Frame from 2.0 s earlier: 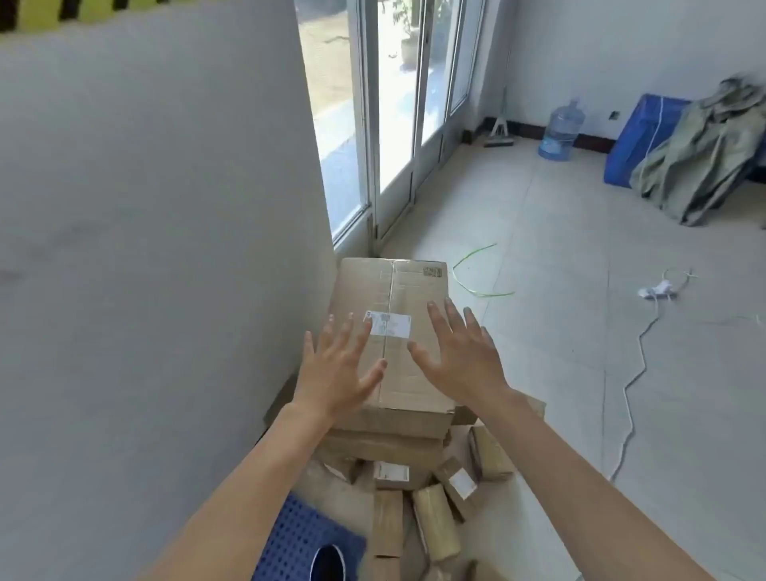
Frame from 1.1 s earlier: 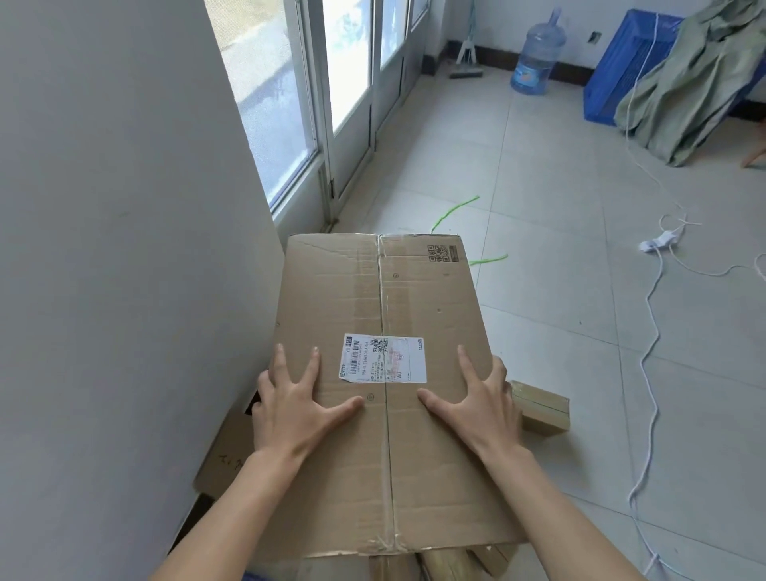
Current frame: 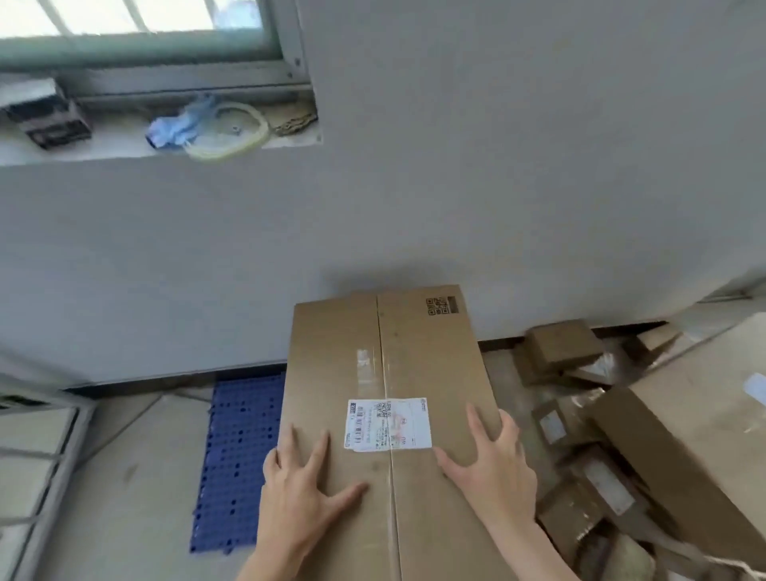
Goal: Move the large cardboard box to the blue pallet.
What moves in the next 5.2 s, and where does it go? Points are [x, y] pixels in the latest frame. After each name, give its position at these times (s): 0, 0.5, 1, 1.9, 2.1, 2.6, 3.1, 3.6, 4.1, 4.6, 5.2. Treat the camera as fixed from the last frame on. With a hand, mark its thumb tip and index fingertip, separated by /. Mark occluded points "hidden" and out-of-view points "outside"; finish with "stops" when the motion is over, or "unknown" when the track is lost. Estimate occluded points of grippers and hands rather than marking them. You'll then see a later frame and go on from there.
large cardboard box with white label: [389, 429] [228, 473] [237, 456] [246, 447] stops
large cardboard box with white label: [706, 431] [706, 431] [706, 431] [706, 431] [706, 431] outside [736, 410] [563, 408] [401, 441] [356, 437] [360, 439]
left hand: [368, 483]/[328, 427] [199, 516]/[181, 478] [219, 486]/[194, 457] [488, 436]/[478, 395] [648, 448]/[633, 400] [699, 414]/[660, 359] [670, 411]/[634, 373] [505, 435]/[462, 385] [367, 513]/[316, 488] [338, 502]/[297, 497] [352, 478]/[327, 458]
right hand: [436, 446]/[471, 400] [253, 489]/[290, 452] [256, 463]/[282, 438] [517, 452]/[552, 433] [709, 491]/[762, 493] outside [750, 486]/outside [583, 491]/[613, 506] [445, 502]/[476, 492] [402, 477]/[429, 456] [398, 467]/[424, 444]

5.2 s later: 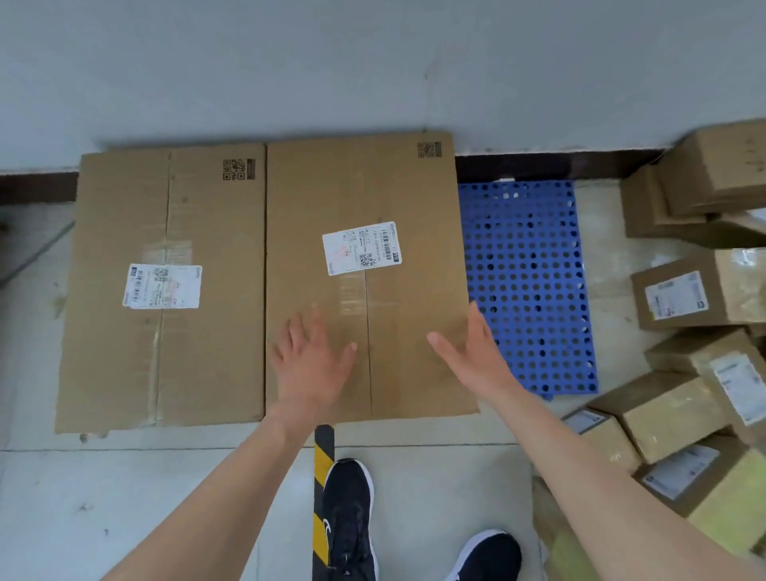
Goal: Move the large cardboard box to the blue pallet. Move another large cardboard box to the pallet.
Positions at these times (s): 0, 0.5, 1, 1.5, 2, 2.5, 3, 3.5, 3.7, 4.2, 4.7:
large cardboard box with white label: [365, 276] [320, 282] stops
large cardboard box with dented corner and handwriting: outside outside outside outside outside outside [494, 333] [520, 318] [557, 302] [553, 282] [529, 267]
left hand: [349, 339]/[309, 303] outside outside outside outside outside [489, 317]/[521, 156] [502, 233]/[551, 153] [558, 219]/[586, 157] [505, 222]/[543, 176] [492, 274]/[523, 224]
right hand: [431, 331]/[478, 301] outside outside outside outside outside outside [581, 491]/[646, 559] [630, 438]/[691, 501] [559, 379]/[611, 426] [515, 376]/[546, 385]

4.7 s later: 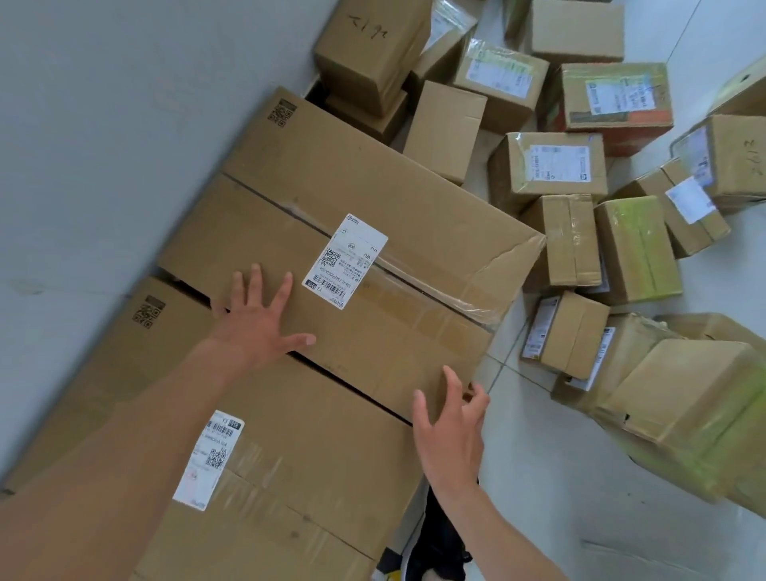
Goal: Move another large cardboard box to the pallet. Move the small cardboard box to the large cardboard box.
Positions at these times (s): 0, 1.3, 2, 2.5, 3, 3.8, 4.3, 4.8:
large cardboard box with dented corner and handwriting: [347, 264] [358, 251] stops
small box with yellow tape and yellow-marked label: [680, 413] [680, 413] [680, 413] [663, 388] [659, 391] outside outside outside
small plain box with yellow tape along one edge: [765, 460] [765, 460] [765, 460] [756, 443] outside outside outside outside
left hand: [314, 338]/[286, 271] [489, 338]/[435, 260] outside [765, 435]/outside outside/[747, 336] outside outside outside
right hand: [418, 391]/[445, 362] [499, 369]/[528, 323] outside [727, 414]/outside outside outside outside outside

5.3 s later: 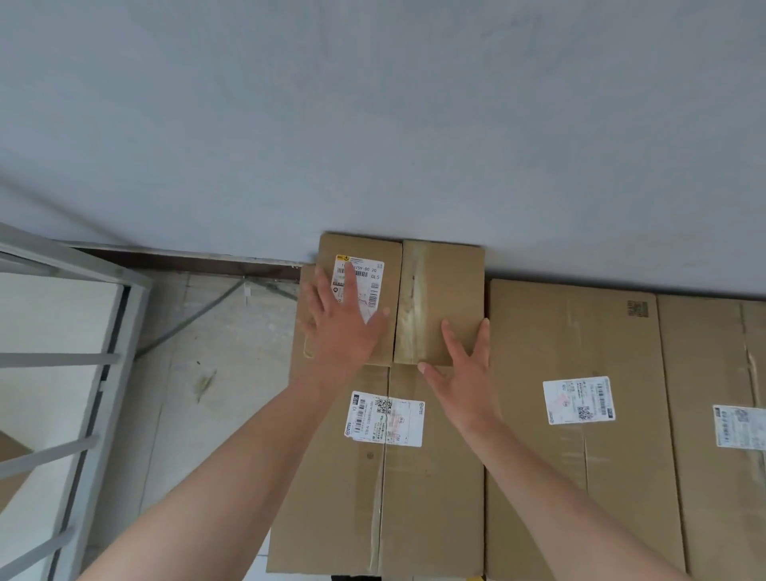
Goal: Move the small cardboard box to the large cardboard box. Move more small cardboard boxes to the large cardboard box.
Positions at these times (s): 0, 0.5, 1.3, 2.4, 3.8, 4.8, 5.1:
small box with yellow tape and yellow-marked label: [356, 300] [338, 299] hidden hidden hidden [347, 304] [347, 304]
small plain box with yellow tape along one edge: [440, 303] [422, 301] [410, 301] stops
small box with white label and blue dot: outside outside outside outside outside outside [759, 418]
left hand: [381, 306]/[340, 262] [375, 320]/[347, 276] outside outside outside outside outside/[739, 370]
right hand: [422, 360]/[447, 317] [426, 366]/[435, 319] outside outside outside outside outside

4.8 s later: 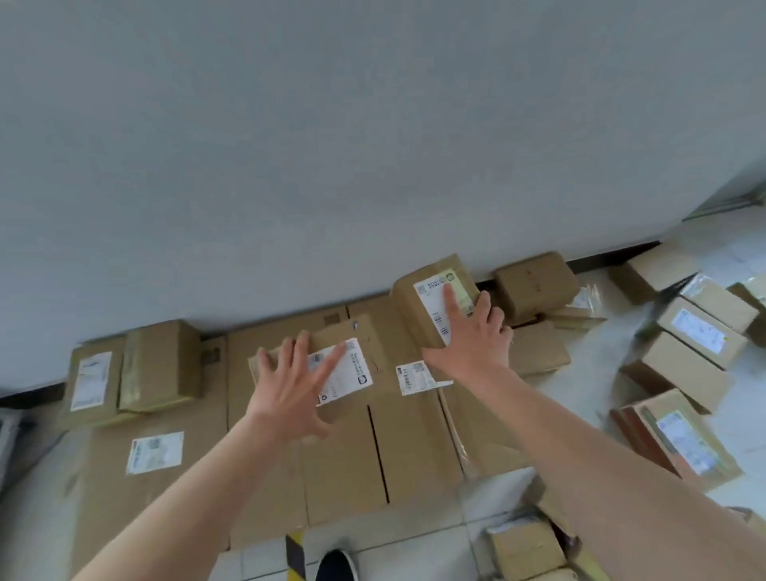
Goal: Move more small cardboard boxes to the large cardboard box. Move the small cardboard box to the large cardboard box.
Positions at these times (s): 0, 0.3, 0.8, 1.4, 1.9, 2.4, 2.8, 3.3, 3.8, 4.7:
small box with white label and blue dot: [329, 371] [228, 364] [209, 346] [210, 353] [202, 362] stops
small box with yellow-taped white label: [439, 305] [315, 340] [253, 334] stops
small taped box marked 1-B: [563, 483] [563, 483] [563, 483] [563, 483] [563, 483] [563, 483] [563, 483] [577, 477] [497, 343] [304, 335]
small box with yellow tape and yellow-marked label: [611, 529] [611, 529] [611, 529] [611, 529] [611, 529] [611, 529] [611, 529] [638, 531] [567, 372] [360, 321]
left hand: [339, 427]/[339, 335] [258, 389]/[205, 343] [219, 338]/[176, 331] [224, 338]/[201, 325] [432, 377]/[418, 351] [595, 545]/[588, 500] [578, 524]/[574, 487] [591, 518]/[564, 466] [507, 372]/[469, 336] [323, 366]/[310, 331]
right hand: [423, 350]/[452, 282] [291, 376]/[322, 319] [225, 350]/[260, 323] [262, 351]/[265, 323] [454, 406]/[459, 377] outside/[656, 559] [607, 562]/[648, 558] [613, 535]/[668, 549] [562, 391]/[603, 376] [360, 344]/[370, 314]

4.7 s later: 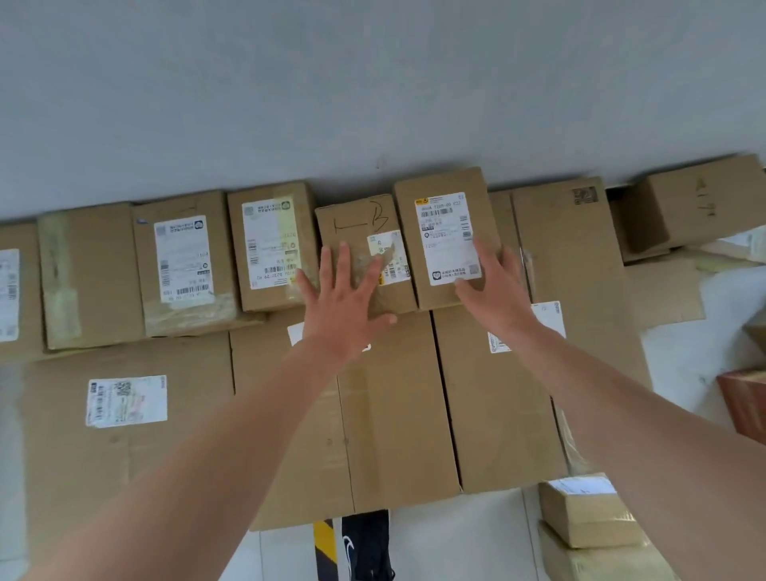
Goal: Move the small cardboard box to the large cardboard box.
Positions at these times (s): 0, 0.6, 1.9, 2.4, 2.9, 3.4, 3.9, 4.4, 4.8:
small taped box marked 1-B: [365, 254] [370, 238] stops
small box with yellow tape and yellow-marked label: [449, 237] [433, 233] stops
small worn box with clear tape: [598, 561] [598, 561] [590, 549] [654, 547] [574, 380] [549, 239] [495, 231] [480, 225] [461, 247]
small brown box marked 2716: hidden hidden outside outside outside [708, 245] [613, 221] [590, 211] [578, 220]
left hand: [396, 310]/[377, 248] [451, 301]/[483, 246] outside/[680, 565] outside/[735, 509] [670, 380]/[573, 293] [569, 204]/[531, 172] [582, 231]/[547, 196] [559, 220]/[530, 190] [622, 233]/[593, 200]
right hand: [460, 280]/[479, 230] [503, 284]/[517, 235] outside outside outside outside/[733, 210] [665, 195]/[643, 189] [642, 181]/[630, 180] [721, 205]/[696, 211]

